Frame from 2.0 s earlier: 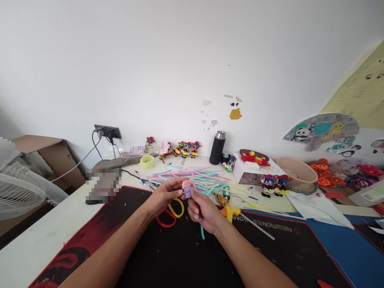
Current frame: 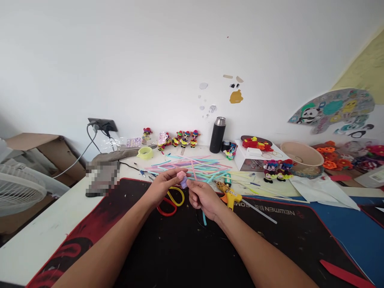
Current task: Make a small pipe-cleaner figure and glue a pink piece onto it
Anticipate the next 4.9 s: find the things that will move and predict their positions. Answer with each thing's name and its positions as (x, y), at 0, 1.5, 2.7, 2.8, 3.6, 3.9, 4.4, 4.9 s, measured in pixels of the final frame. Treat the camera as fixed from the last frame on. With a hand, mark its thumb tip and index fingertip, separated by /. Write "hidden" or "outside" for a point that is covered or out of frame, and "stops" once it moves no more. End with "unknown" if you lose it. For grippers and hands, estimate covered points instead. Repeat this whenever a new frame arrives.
left hand: (185, 174)/(188, 170) (185, 176)/(186, 173) (185, 176)/(183, 174) (185, 176)/(180, 175) (181, 170)/(179, 177) (184, 177)/(179, 176) (183, 173)/(181, 177) (186, 178)/(183, 177)
right hand: (186, 179)/(191, 191) (183, 183)/(188, 193) (182, 182)/(186, 192) (182, 183)/(186, 193) (182, 183)/(185, 193) (183, 183)/(186, 193) (183, 182)/(187, 193) (183, 181)/(184, 192)

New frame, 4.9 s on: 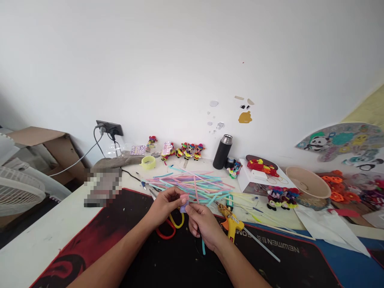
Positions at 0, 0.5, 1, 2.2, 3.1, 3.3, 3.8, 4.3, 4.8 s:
pink and purple pipe-cleaner figure: (184, 203) (184, 205) (185, 205) (180, 214) (186, 246) stops
left hand: (189, 201)/(185, 198) (188, 199)/(190, 196) (187, 199)/(190, 197) (187, 206)/(185, 208) (190, 233)/(192, 232) (183, 202)/(184, 203) (182, 191)/(194, 190) (187, 172)/(193, 172) (188, 181)/(194, 171)
right hand: (186, 204)/(184, 214) (185, 203)/(185, 215) (185, 203)/(181, 213) (204, 189)/(197, 197) (205, 189)/(200, 196) (210, 186)/(205, 193) (213, 185)/(207, 191) (212, 186)/(207, 191) (210, 187)/(205, 193)

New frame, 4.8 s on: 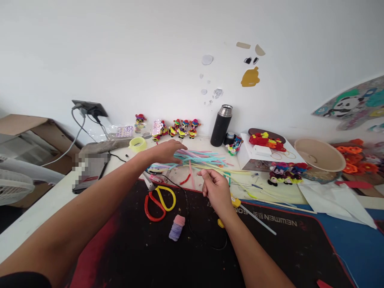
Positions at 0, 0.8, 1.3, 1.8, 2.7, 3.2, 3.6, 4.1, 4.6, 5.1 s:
bunch of pastel pipe cleaners: (187, 158) (193, 143) (188, 154) (184, 156) stops
short black pipe cleaner: hidden hidden hidden (156, 172) (154, 165) (165, 170) (182, 180) (183, 186) (183, 180) (182, 181)
left hand: (180, 162)/(187, 151) (184, 146)/(181, 145) (177, 147)/(179, 145) (148, 171)/(153, 173) (153, 167)/(152, 169) (167, 174)/(164, 176) (182, 181)/(179, 184) (184, 182)/(183, 185) (167, 165)/(159, 175) (172, 173)/(175, 166)
right hand: (201, 169)/(197, 174) (194, 175)/(191, 182) (191, 177)/(189, 184) (189, 180)/(187, 186) (185, 185)/(183, 190) (185, 184)/(183, 190) (190, 177)/(188, 182) (187, 182)/(186, 187) (191, 178)/(191, 187) (189, 180)/(189, 187)

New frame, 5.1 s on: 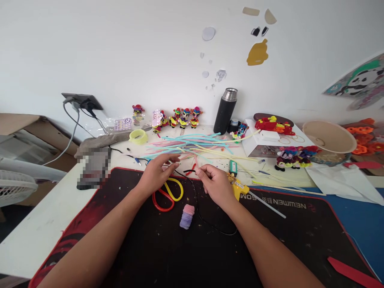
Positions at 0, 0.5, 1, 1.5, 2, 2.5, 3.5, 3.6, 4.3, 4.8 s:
short black pipe cleaner: (190, 171) (189, 171) (189, 174) (188, 173) (190, 175) (161, 153) (141, 147) (141, 147) (142, 149) (139, 159)
left hand: (179, 163)/(181, 157) (186, 173)/(188, 171) (185, 171)/(184, 176) (175, 159)/(181, 158) (187, 175)/(190, 175) (162, 153)/(162, 157) (138, 150)/(137, 151) (139, 150)/(138, 152) (139, 151)/(139, 151) (140, 161)/(144, 160)
right hand: (197, 169)/(197, 177) (197, 169)/(196, 175) (196, 171)/(195, 177) (196, 170)/(195, 177) (194, 172)/(193, 178) (192, 174)/(192, 181) (190, 180)/(189, 183) stops

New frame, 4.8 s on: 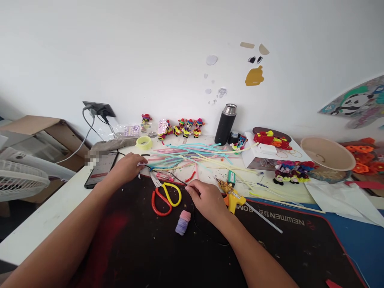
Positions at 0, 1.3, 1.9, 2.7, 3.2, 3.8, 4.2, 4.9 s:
short black pipe cleaner: (143, 164) (145, 155) stops
pale yellow pipe cleaner: hidden hidden hidden (209, 161) (202, 159) (209, 172) (213, 172) (220, 179)
left hand: (144, 165)/(147, 165) (182, 160)/(187, 157) (195, 158)/(198, 157) (191, 159)/(190, 160) (175, 166)/(176, 167) (177, 170)/(180, 170) (180, 175)/(183, 179) (178, 169)/(178, 170)
right hand: (188, 187)/(187, 190) (185, 191)/(185, 193) (184, 192)/(185, 193) (185, 191)/(185, 192) (186, 190)/(186, 191) (193, 178)/(191, 180) (196, 172)/(195, 181) (197, 172)/(192, 179)

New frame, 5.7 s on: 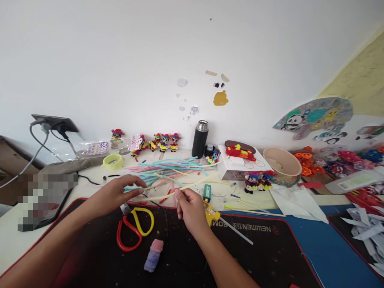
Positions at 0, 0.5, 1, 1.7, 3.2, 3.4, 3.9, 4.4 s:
pale yellow pipe cleaner: (185, 187) (190, 167) hidden hidden hidden hidden hidden hidden
light blue pipe cleaner: hidden hidden hidden hidden (176, 181) (178, 181) (179, 184) (179, 190)
left hand: (146, 189)/(146, 188) (164, 172)/(160, 180) (179, 179)/(178, 178) (161, 165)/(167, 159) (161, 185)/(163, 185) (160, 181)/(162, 182) (154, 188)/(153, 192) (155, 194)/(153, 200)
right hand: (176, 188)/(173, 198) (175, 190)/(170, 196) (163, 204)/(159, 208) (154, 219)/(157, 221) (153, 223)/(156, 226) (155, 219)/(155, 223) (159, 209)/(155, 212) (169, 193)/(168, 200)

